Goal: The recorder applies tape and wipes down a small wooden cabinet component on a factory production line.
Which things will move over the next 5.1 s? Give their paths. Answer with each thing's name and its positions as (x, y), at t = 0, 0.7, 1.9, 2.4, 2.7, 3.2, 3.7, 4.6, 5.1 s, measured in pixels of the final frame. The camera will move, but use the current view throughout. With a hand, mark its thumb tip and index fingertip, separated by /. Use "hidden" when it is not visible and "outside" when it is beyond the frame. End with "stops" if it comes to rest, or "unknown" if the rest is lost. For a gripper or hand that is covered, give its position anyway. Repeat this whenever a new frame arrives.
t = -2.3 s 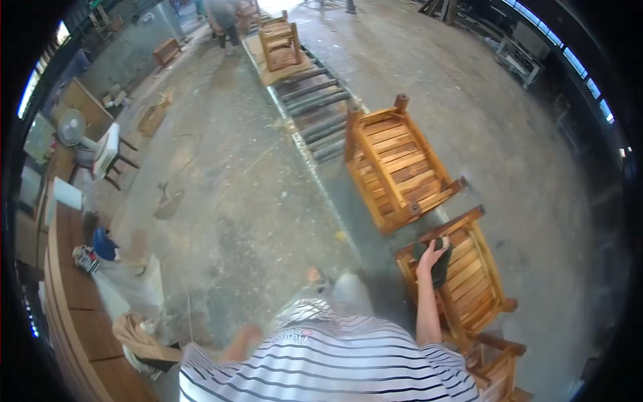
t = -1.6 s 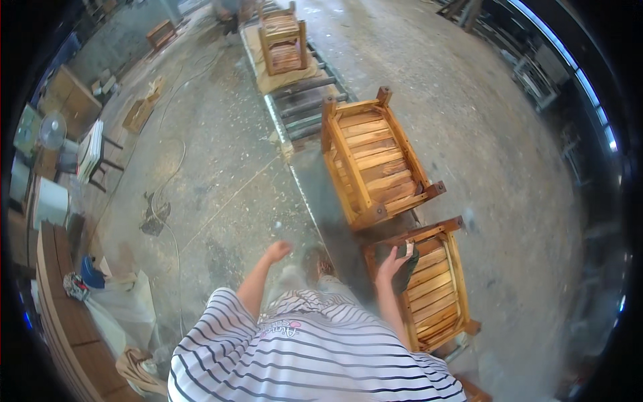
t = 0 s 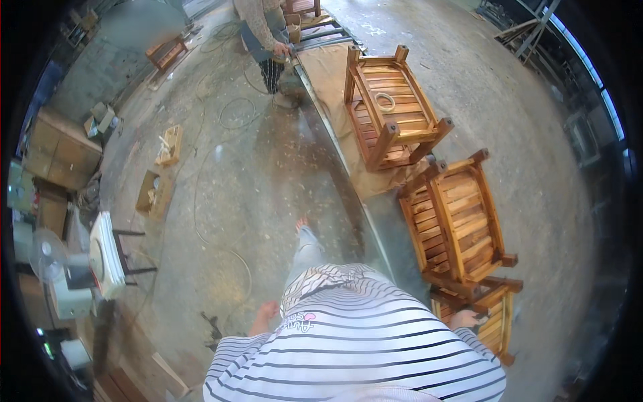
dark green cloth: hidden hidden (434, 126) (390, 77) (394, 95) (434, 101) (442, 91) (475, 170) (447, 191)
roll of masking tape: (385, 102) (385, 102) (385, 102) (405, 150) (413, 152) (454, 176) (454, 192) (425, 227) (428, 221)
left hand: (276, 303)/(278, 303) (314, 100)/(315, 100) (397, 88)/(397, 85) (394, 86)/(390, 84) (389, 96)/(384, 94) (427, 98)/(426, 96) (445, 90)/(444, 93) (461, 176)/(460, 176) (445, 186)/(446, 188)
right hand: (473, 313)/(480, 316) (386, 191)/(384, 196) (422, 134)/(426, 138) (405, 132)/(411, 131) (412, 134)/(418, 132) (449, 181)/(453, 183) (451, 189)/(455, 193) (435, 223)/(437, 228) (441, 220)/(443, 226)

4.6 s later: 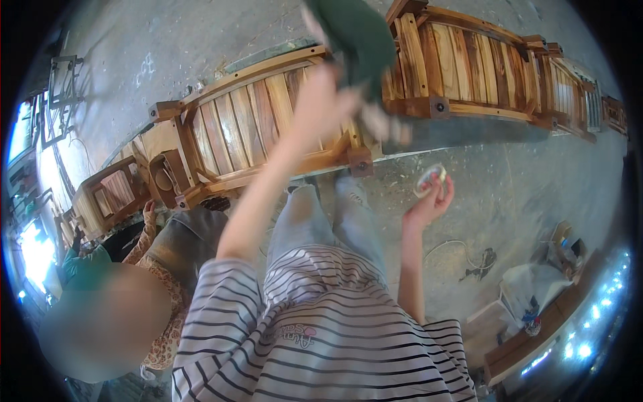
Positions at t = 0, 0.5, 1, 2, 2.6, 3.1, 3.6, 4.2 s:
dark green cloth: (357, 45) (398, 157) (295, 98) (216, 140) (285, 120) (271, 92) (247, 145) (232, 140)
roll of masking tape: (430, 181) (422, 186) (437, 221) (163, 186) (166, 188) (171, 181) (182, 179) (227, 151)
left hand: (363, 92)/(356, 81) (376, 140)/(378, 130) (263, 146)/(264, 128) (164, 186)/(173, 176) (167, 188)/(173, 181) (175, 181)/(180, 175) (189, 175)/(190, 171) (213, 133)/(239, 165)
right hand: (438, 179)/(446, 174) (439, 165)/(448, 161) (455, 186)/(465, 177) (198, 144)/(194, 137) (277, 124)/(275, 111) (261, 84)/(254, 81) (237, 150)/(232, 140) (259, 159)/(237, 124)

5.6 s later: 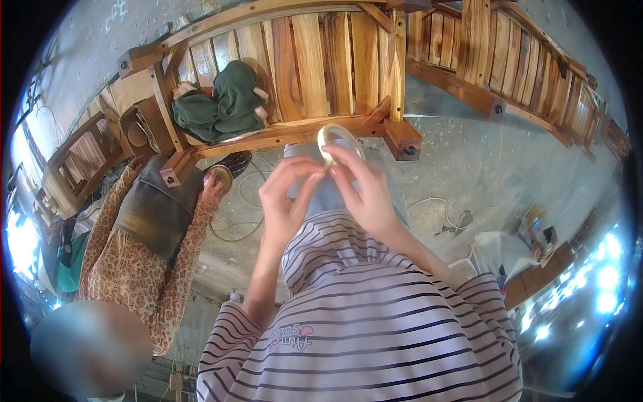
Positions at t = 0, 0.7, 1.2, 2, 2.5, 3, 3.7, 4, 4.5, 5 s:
dark green cloth: (220, 105) (220, 105) (220, 105) (220, 105) (220, 105) (511, 28) (490, 35) stops
roll of masking tape: (341, 147) (311, 112) (271, 92) (323, 57) (367, 63) (524, 118) (458, 139) (435, 129) (399, 115) (391, 87)
small slatted wooden cabinet: (286, 75) (286, 75) (286, 75) (286, 75) (286, 75) (286, 75) (293, 84) (292, 121) (290, 114) (296, 73)
left hand: (318, 173)/(315, 166) (289, 133)/(287, 127) (260, 113)/(253, 108) (207, 24)/(194, 31) (264, 85)/(228, 74) (528, 59)/(505, 19) (321, 10)/outside (234, 100)/(218, 74) (193, 146)/(191, 139) (204, 112)/(202, 108)
right hand: (334, 172)/(330, 150) (303, 133)/(305, 128) (277, 108)/(275, 98) (325, 80)/(327, 76) (373, 84)/(374, 79) (542, 128)/(542, 124) (476, 130)/(474, 125) (432, 100)/(422, 85) (418, 92)/(412, 98) (422, 76)/(412, 74)

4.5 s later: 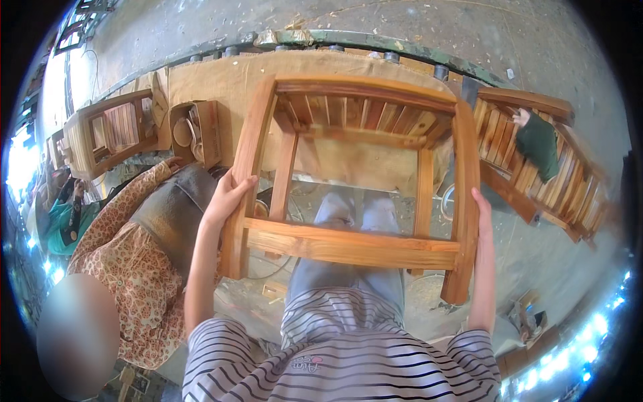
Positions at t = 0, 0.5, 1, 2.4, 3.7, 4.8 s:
roll of masking tape: (449, 203) (442, 172) (422, 230) (462, 193) (353, 282) (389, 265)
small slatted wooden cabinet: (354, 176) (364, 136) stops
left hand: (255, 176)/(252, 167) (270, 144)/(266, 138) (423, 236)/(427, 210) (346, 62)/(331, 63) (347, 282)/(345, 279) (298, 187)/(294, 188)
right hand: (471, 188)/(462, 189) (472, 169)/(462, 164) (423, 235)/(427, 218) (459, 208)/(458, 206) (354, 280)/(354, 279) (389, 271)/(387, 269)

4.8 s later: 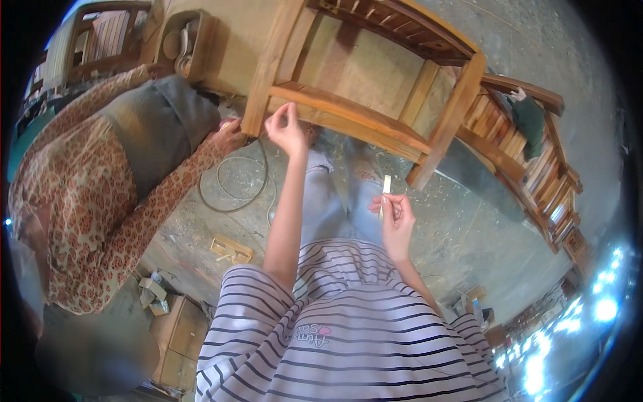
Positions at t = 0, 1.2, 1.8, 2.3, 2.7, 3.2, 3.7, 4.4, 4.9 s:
roll of masking tape: (386, 193) (359, 131) (331, 52) (337, 61) (457, 100) (444, 102) (500, 167) (502, 125) (487, 69)
small slatted wooden cabinet: (364, 78) (364, 78) (364, 78) (379, 76) (399, 81) (393, 77) (388, 71) stops
left hand: (293, 104)/(287, 106) (354, 142)/(354, 139) (216, 91)/(213, 90) (219, 93)/(215, 90) (283, 56)/(281, 48) outside (496, 169)/(511, 148) (383, 191)/(361, 157) (275, 38)/(251, 11)
right hand: (385, 199)/(382, 199) (359, 145)/(361, 135) (312, 48)/(329, 49) (352, 37)/(359, 45) (524, 101)/(484, 84) (490, 102)/(455, 98) (513, 164)/(511, 157) (517, 123)/(518, 116) (500, 84)/(505, 75)

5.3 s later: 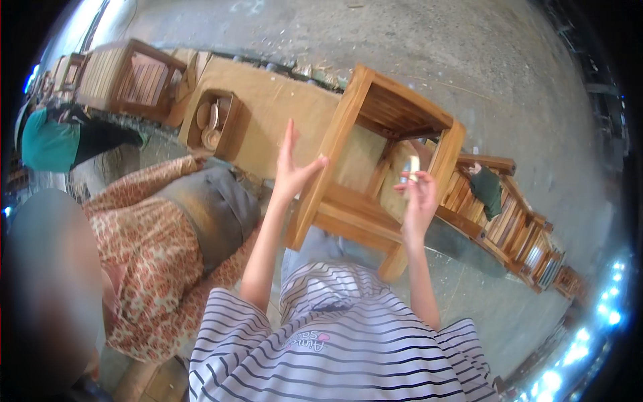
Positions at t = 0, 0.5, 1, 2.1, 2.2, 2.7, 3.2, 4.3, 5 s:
roll of masking tape: (411, 174) (346, 139) (378, 155) (388, 249) (377, 256) (342, 280) (356, 274) (418, 245) (422, 189)
small slatted wooden cabinet: (374, 166) (377, 158) (336, 148) (351, 161) stops
left hand: (322, 155)/(302, 129) (352, 180)/(340, 163) (400, 196)/(388, 178) (388, 257)/(388, 250) (379, 262)/(379, 257) (341, 284)/(341, 282) (348, 272)/(348, 271) (415, 249)/(420, 241) (420, 189)/(420, 186)
right hand: (411, 178)/(412, 173) (373, 118)/(362, 131) (428, 149)/(399, 149) (390, 259)/(389, 251) (381, 265)/(380, 254) (344, 284)/(345, 274) (354, 284)/(354, 284) (417, 251)/(428, 237) (418, 200)/(417, 198)

